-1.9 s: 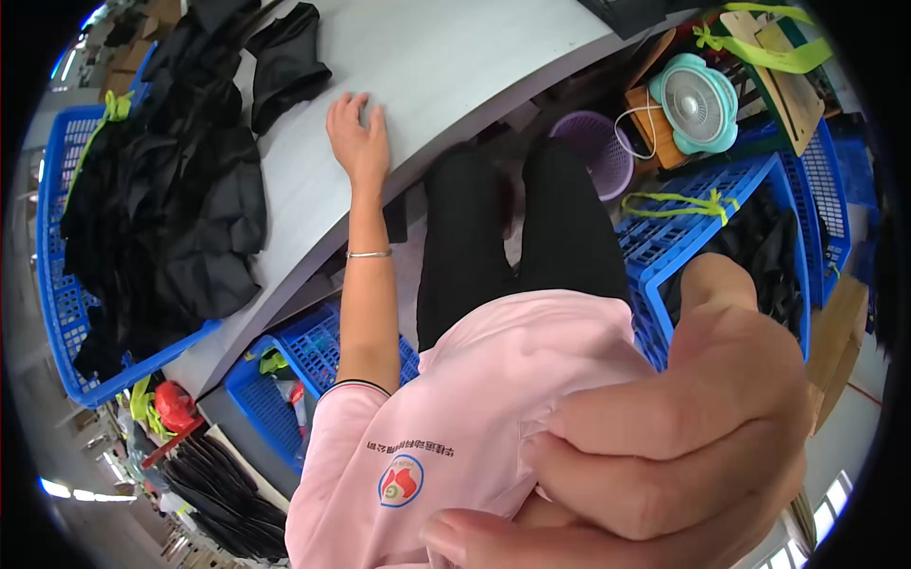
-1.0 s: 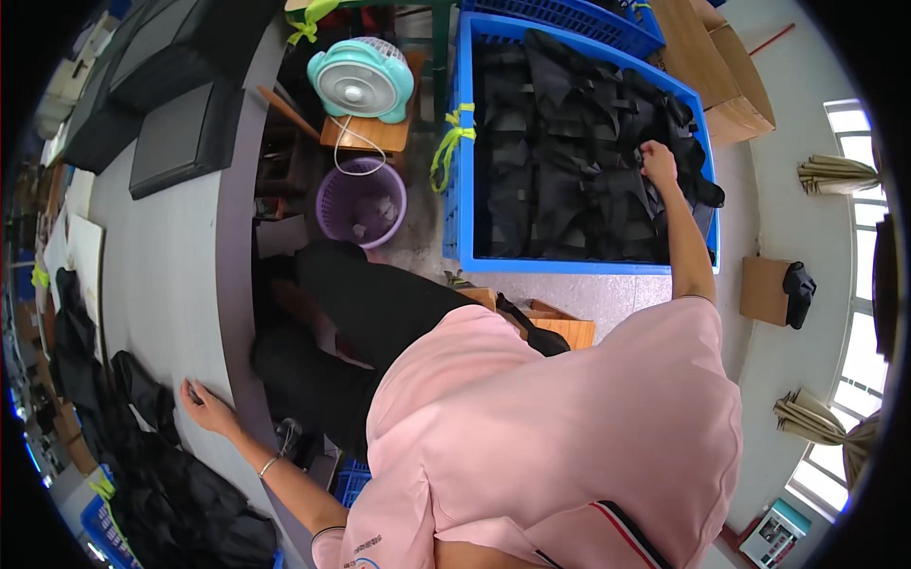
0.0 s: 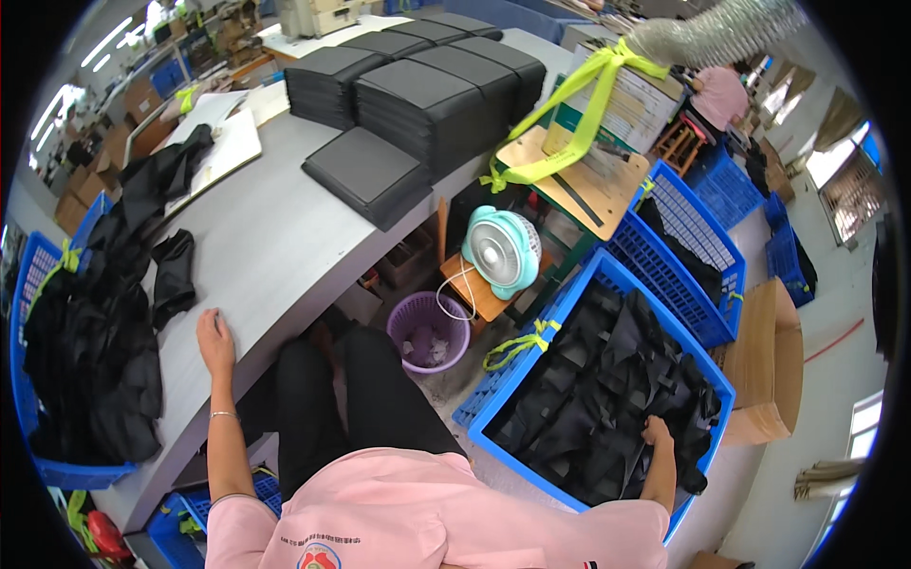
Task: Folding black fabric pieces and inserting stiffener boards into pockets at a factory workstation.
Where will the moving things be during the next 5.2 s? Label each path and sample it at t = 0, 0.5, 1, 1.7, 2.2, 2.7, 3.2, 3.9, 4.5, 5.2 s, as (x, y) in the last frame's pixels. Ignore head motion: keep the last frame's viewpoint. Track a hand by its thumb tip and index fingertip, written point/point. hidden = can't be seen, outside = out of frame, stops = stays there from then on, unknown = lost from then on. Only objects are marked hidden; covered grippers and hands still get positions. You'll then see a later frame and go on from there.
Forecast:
black fabric pouch with strap loop: (172, 276) (172, 276) (179, 273) (261, 301) (312, 326) (341, 344) (333, 361) (302, 328) (261, 333) (328, 425)
left hand: (219, 321)/(213, 310) (227, 317)/(219, 308) (180, 303)/(177, 298) (283, 344)/(280, 338) (331, 378)/(335, 361) (315, 372)/(288, 326) (289, 342)/(296, 340) (263, 320)/(267, 315) (224, 304)/(233, 307) (293, 407)/(319, 393)
right hand: (642, 435)/(646, 426) (646, 408)/(662, 385) (487, 375)/(473, 360) (292, 350)/(295, 344) (336, 371)/(331, 360) (322, 373)/(320, 363) (332, 364)/(328, 355) (279, 332)/(273, 320) (347, 351)/(361, 333) (271, 364)/(283, 376)

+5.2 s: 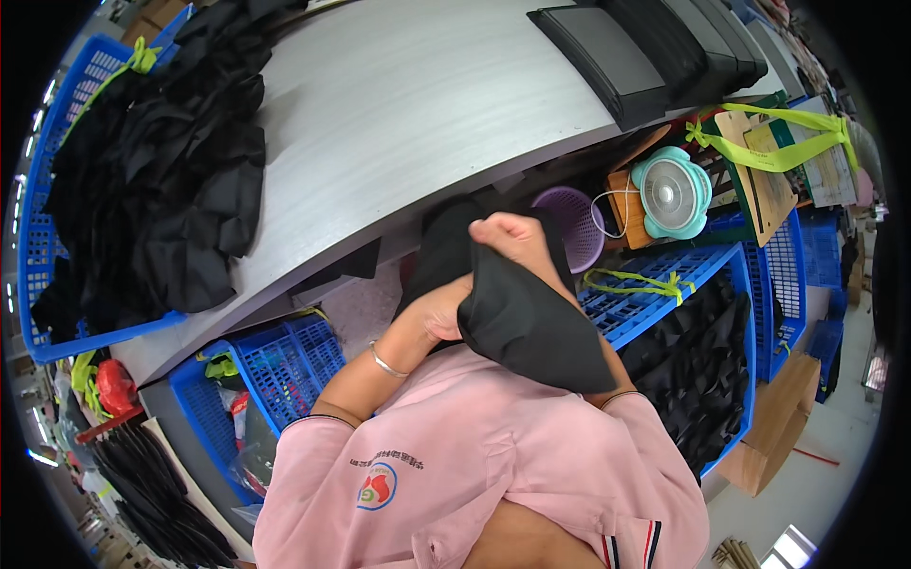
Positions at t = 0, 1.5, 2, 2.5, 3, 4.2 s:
black fabric pouch with strap loop: (530, 324) (418, 255) (427, 269) (428, 271) (409, 242) (477, 100)
left hand: (498, 293)/(525, 282) (430, 236)/(426, 203) (417, 284)/(420, 252) (442, 268)/(449, 238) (372, 255)/(389, 229) (443, 151)/(451, 145)
right hand: (472, 228)/(479, 246) (497, 240)/(513, 217) (515, 271)/(508, 273) (514, 232)/(501, 203) (522, 266)/(533, 255) (505, 155)/(517, 148)

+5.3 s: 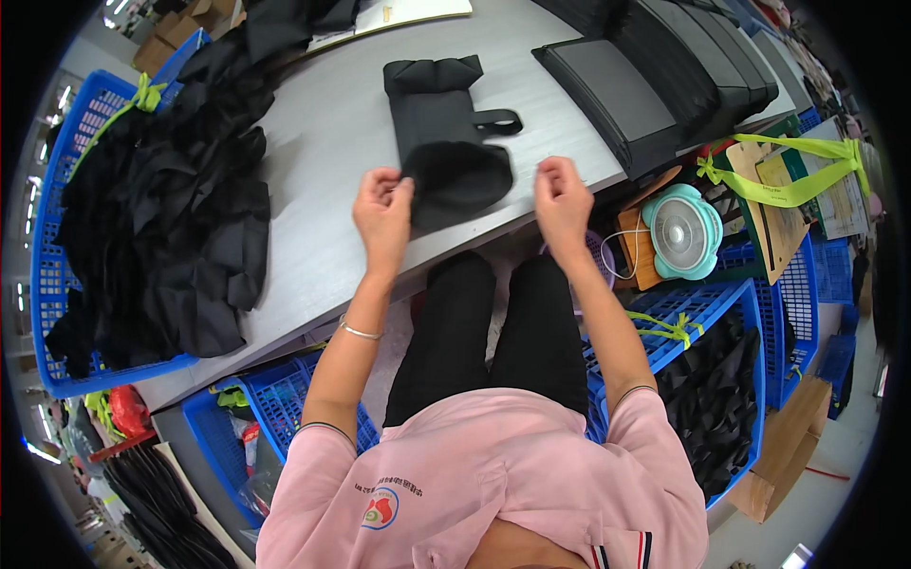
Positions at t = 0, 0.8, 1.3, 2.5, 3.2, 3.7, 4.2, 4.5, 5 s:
black fabric pouch with strap loop: (444, 142) (439, 145) (439, 145) (432, 131) (496, 196) (530, 218) (522, 227) (521, 229) (511, 217)
dark grey stiffener board: (612, 92) (610, 109) (516, 256) (478, 278) (505, 304) (525, 325) (531, 333) (525, 330) hidden
left hand: (411, 183)/(400, 177) outside (481, 296)/(489, 252) (409, 208)/(415, 188) (499, 311)/(509, 271) (495, 313)/(489, 260) (489, 323)/(511, 287) (489, 324)/(507, 288) (473, 324)/(479, 280)
right hand: (540, 173)/(542, 167) (620, 139)/(625, 138) (539, 339)/(538, 333) (510, 313)/(506, 277) (508, 259)/(505, 240) (552, 256)/(522, 238) (555, 264)/(531, 247) (550, 259)/(529, 241) (526, 249)/(516, 230)

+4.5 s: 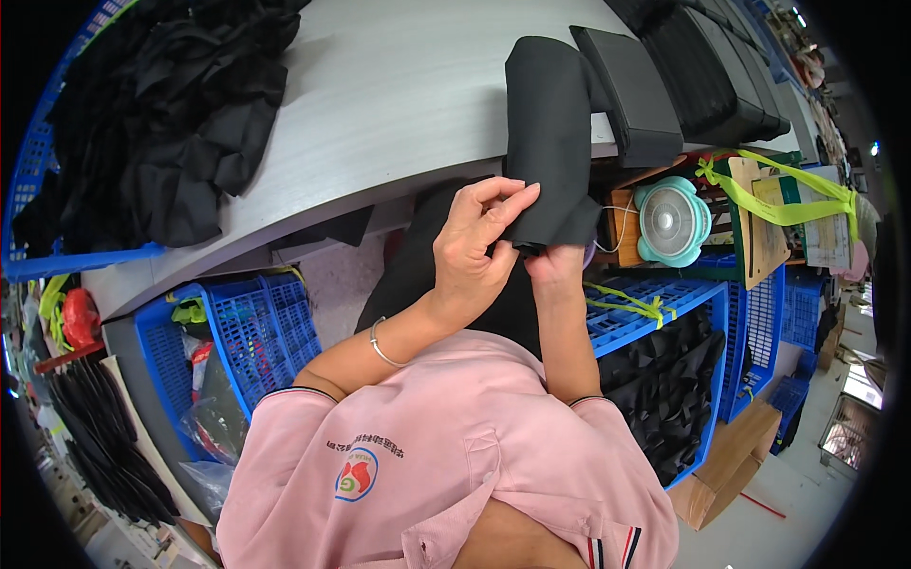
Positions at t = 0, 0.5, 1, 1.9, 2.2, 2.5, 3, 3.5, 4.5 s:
black fabric pouch with strap loop: (549, 145) (541, 133) (509, 111) (511, 106) (491, 114) (488, 109) (477, 105) (484, 91) (477, 94)
left hand: (500, 232)/(533, 190) (483, 229)/(504, 179) (434, 196)/(443, 176) (480, 214)/(489, 209) (483, 208)/(494, 210) (480, 206)/(490, 212) (418, 170)/(427, 151) (535, 174)/(547, 170) (501, 162)/(507, 159)
right hand: (565, 185)/(546, 167) (543, 173)/(533, 157) (471, 191)/(474, 164) (466, 193)/(469, 177) (464, 196)/(471, 182) (454, 171)/(467, 161) (450, 176)/(455, 166) (454, 168)/(467, 137) (455, 197)/(454, 168)

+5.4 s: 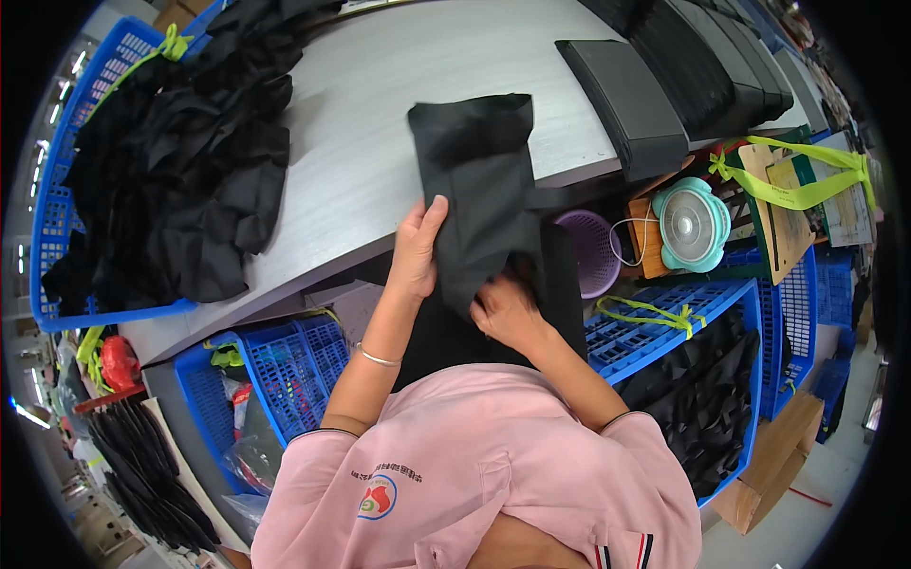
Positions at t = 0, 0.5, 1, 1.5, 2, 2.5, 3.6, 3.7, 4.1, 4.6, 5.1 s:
black fabric pouch with strap loop: (477, 199) (504, 286) (532, 308) (533, 316) (552, 310) hidden hidden hidden hidden hidden hidden
dark grey stiffener board: hidden (525, 228) (554, 246) (556, 262) (591, 254) hidden hidden hidden hidden hidden hidden
black fabric pouch: hidden hidden hidden hidden hidden hidden (319, 193) (350, 175) (392, 171) (412, 156) (441, 181)
left hand: (439, 197)/(434, 183) (465, 273)/(476, 253) (523, 306)/(523, 284) (525, 327)/(528, 306) (526, 305)/(530, 287) (477, 310)/(480, 300) (296, 211)/(300, 199) (309, 211)/(315, 197) (441, 239)/(408, 200) (444, 215)/(436, 194) (464, 216)/(465, 209)
right hand: (459, 301)/(463, 284) (558, 286)/(562, 267) (577, 296)/(577, 296) (571, 305)/(577, 304) (598, 317)/(606, 310) (663, 390)/(691, 394) (553, 271)/(546, 257) (511, 263)/(500, 249) (495, 302)/(486, 291) (484, 287)/(473, 277) (465, 235)/(457, 217)

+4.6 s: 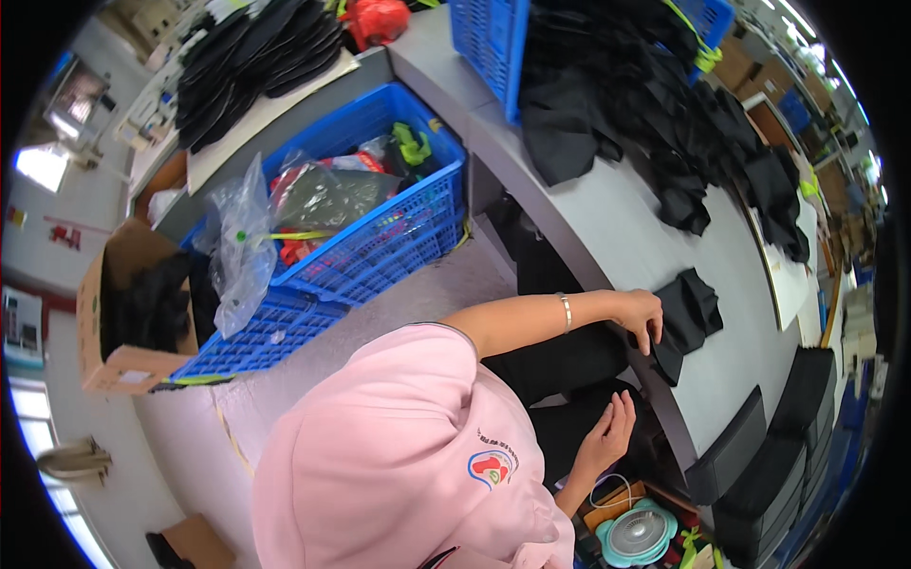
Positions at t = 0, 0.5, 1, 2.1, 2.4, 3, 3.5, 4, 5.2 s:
black fabric pouch: (683, 320) (687, 357) (630, 432) (697, 415) (694, 381) (588, 351) (629, 356) (626, 379) (631, 364)
left hand: (645, 357)/(655, 344) (667, 381)/(668, 378) (573, 492)/(585, 492) (648, 441)/(681, 415) (669, 375)/(667, 381) (694, 233)/(683, 254) (636, 319)/(637, 324) (641, 336)/(640, 365) (672, 391)/(689, 378)
right hand: (613, 409)/(619, 398) (649, 383)/(659, 373) (638, 392)/(663, 385) (692, 401)/(709, 395) (698, 356)/(705, 349) (580, 401)/(581, 389) (597, 405)/(598, 403) (668, 384)/(654, 377) (551, 357)/(564, 344)

